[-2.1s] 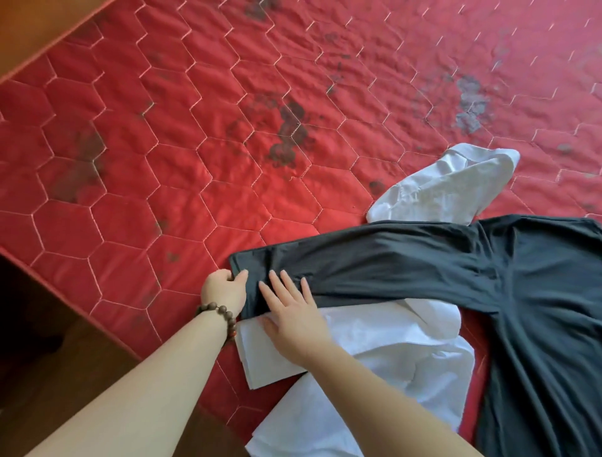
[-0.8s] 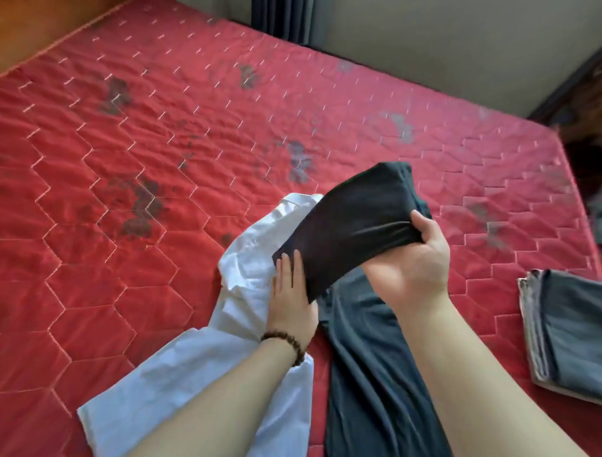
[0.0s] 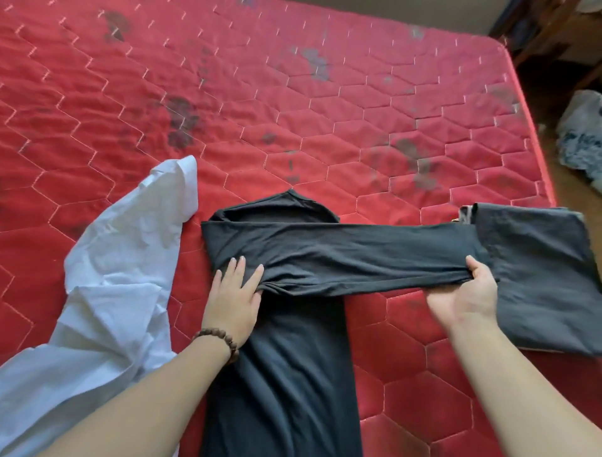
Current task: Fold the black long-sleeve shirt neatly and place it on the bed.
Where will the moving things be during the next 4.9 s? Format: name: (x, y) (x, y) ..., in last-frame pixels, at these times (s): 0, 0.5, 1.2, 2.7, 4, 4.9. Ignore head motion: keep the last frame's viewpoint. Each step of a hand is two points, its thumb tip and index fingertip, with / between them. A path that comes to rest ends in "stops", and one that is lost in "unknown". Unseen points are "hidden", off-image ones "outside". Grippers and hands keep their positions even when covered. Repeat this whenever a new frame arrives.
black long-sleeve shirt: (287, 311) (295, 310) (278, 314) (284, 339) (276, 373) (281, 326)
left hand: (257, 291)/(261, 262) (298, 283)/(296, 269) (223, 256)/(221, 240) (252, 434)/(252, 385) (216, 439)/(217, 450) (214, 378)/(210, 401)
right hand: (460, 255)/(448, 240) (426, 251)/(422, 247) (292, 297)/(298, 264) (287, 413)/(290, 371) (349, 434)/(338, 439) (356, 379)/(360, 399)

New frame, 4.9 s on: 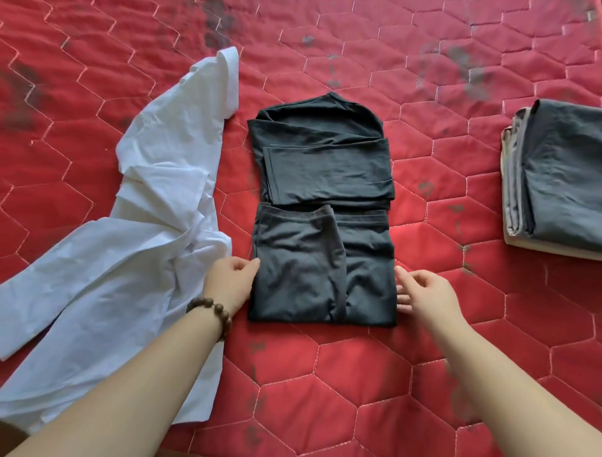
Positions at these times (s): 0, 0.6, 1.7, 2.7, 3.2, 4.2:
black long-sleeve shirt: (324, 215) (324, 220) (325, 220) (323, 214) (323, 214) (320, 235)
left hand: (259, 259)/(256, 277) (246, 317)/(249, 315) (253, 236)/(249, 243) (299, 262)/(295, 229) (260, 298)/(277, 283) (261, 201)/(263, 211)
right hand: (394, 268)/(396, 286) (389, 327)/(387, 332) (389, 238)/(398, 241) (354, 256)/(357, 228) (382, 305)/(362, 276) (371, 214)/(373, 224)

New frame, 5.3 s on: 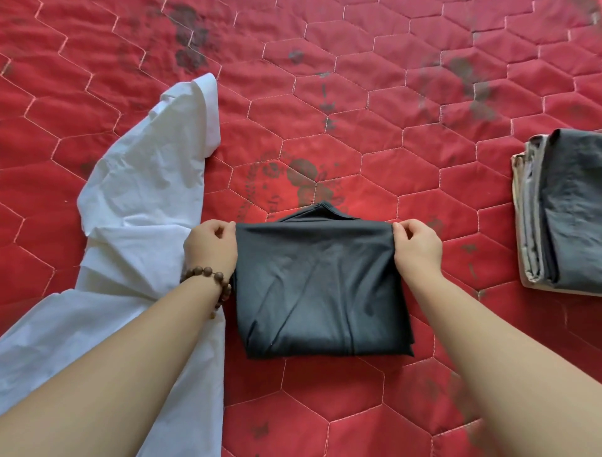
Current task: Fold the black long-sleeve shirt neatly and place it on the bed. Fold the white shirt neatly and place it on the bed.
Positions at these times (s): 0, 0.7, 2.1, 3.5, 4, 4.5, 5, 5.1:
black long-sleeve shirt: (320, 285) (316, 284) (319, 287) (432, 236) (422, 226) (429, 213) stops
left hand: (229, 220)/(233, 234) (255, 337)/(244, 337) (304, 285)/(294, 250) (396, 222)/(397, 173) (437, 237)/(431, 204) (375, 259)/(337, 223) (160, 233)/(114, 191) (128, 234)/(83, 192)
right hand: (398, 222)/(393, 232) (401, 317)/(410, 334) (334, 272)/(341, 240) (488, 229)/(497, 200) (442, 234)/(449, 205) (433, 256)/(447, 224) (249, 250)/(261, 209) (202, 250)/(214, 207)

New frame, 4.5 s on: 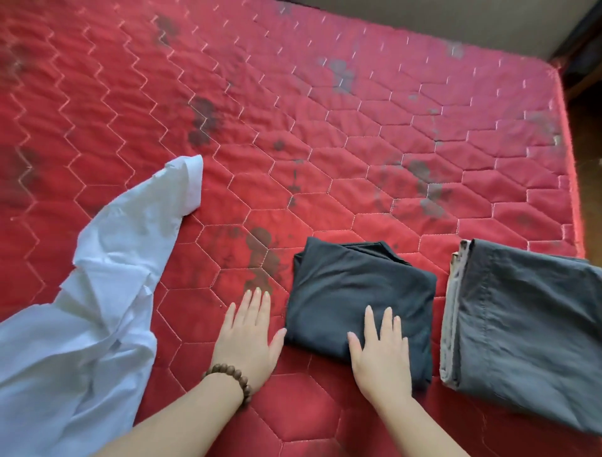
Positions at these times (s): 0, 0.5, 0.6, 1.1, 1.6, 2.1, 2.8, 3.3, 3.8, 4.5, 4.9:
white collared shirt: (99, 325) (99, 325) (99, 325) (114, 290) (135, 287) (94, 301) hidden hidden hidden hidden hidden
left hand: (284, 325)/(266, 287) (113, 273)/(90, 236) (92, 269)/(72, 232) (103, 213)/(94, 182) (130, 202)/(134, 202) (87, 225)/(96, 220) unknown
right hand: (350, 332)/(371, 304) (178, 299)/(201, 265) (143, 292)/(166, 258) (139, 196)/(159, 164) (188, 190)/(191, 188) (134, 191)/(153, 199) unknown

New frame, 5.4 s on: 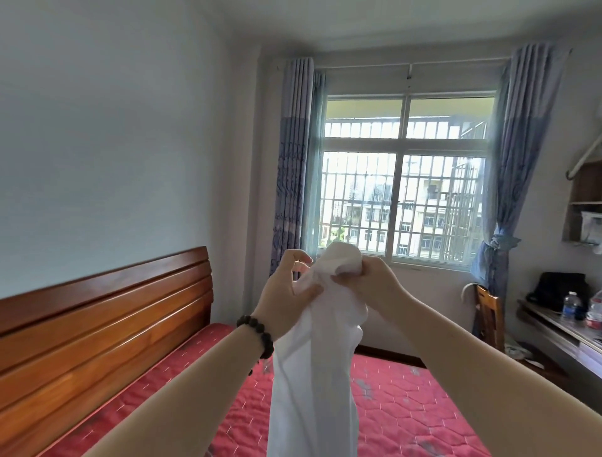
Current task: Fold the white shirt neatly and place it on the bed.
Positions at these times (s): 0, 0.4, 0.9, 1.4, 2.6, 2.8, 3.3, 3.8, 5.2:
white collared shirt: (315, 382) (316, 393) (315, 376) (306, 375) (289, 387) (283, 379) (287, 379) (295, 408) outside
left hand: (322, 283)/(313, 265) (329, 312)/(304, 318) (298, 272)/(288, 288) (278, 287)/(270, 291) (258, 369)/(256, 378) (250, 358)/(246, 365) (239, 396)/(234, 395) (221, 412)/(192, 424) outside
right hand: (330, 276)/(333, 271) (327, 252)/(331, 254) (347, 271)/(345, 266) (340, 239)/(340, 240) (329, 252)/(326, 250) (335, 257)/(334, 253) (349, 282)/(346, 278) (380, 297)/(379, 290) (441, 385)/(445, 383)

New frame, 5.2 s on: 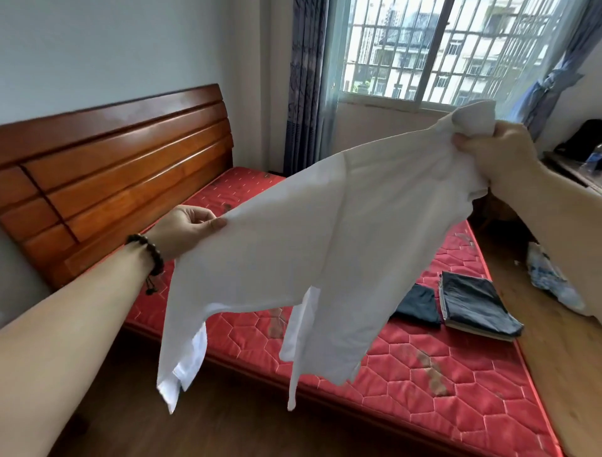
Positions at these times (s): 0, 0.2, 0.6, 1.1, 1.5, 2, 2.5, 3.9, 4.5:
white collared shirt: (348, 250) (339, 259) (318, 286) (297, 290) (296, 301) (296, 301) (296, 301) (299, 317) (301, 317)
left hand: (228, 218)/(222, 233) (237, 228)/(228, 242) (249, 269)/(247, 275) (247, 267)/(246, 269) (290, 280)/(289, 270) (288, 278)/(287, 268) (290, 291)/(289, 279) (279, 350)/(274, 355) (282, 357)/(275, 360)
right hand: (452, 135)/(456, 134) (415, 156)/(420, 155) (346, 226)/(347, 226) (318, 242)/(325, 239) (296, 273)/(298, 264) (297, 271)/(300, 263) (293, 293)/(296, 286) (335, 349)/(339, 341) (342, 357)/(340, 366)

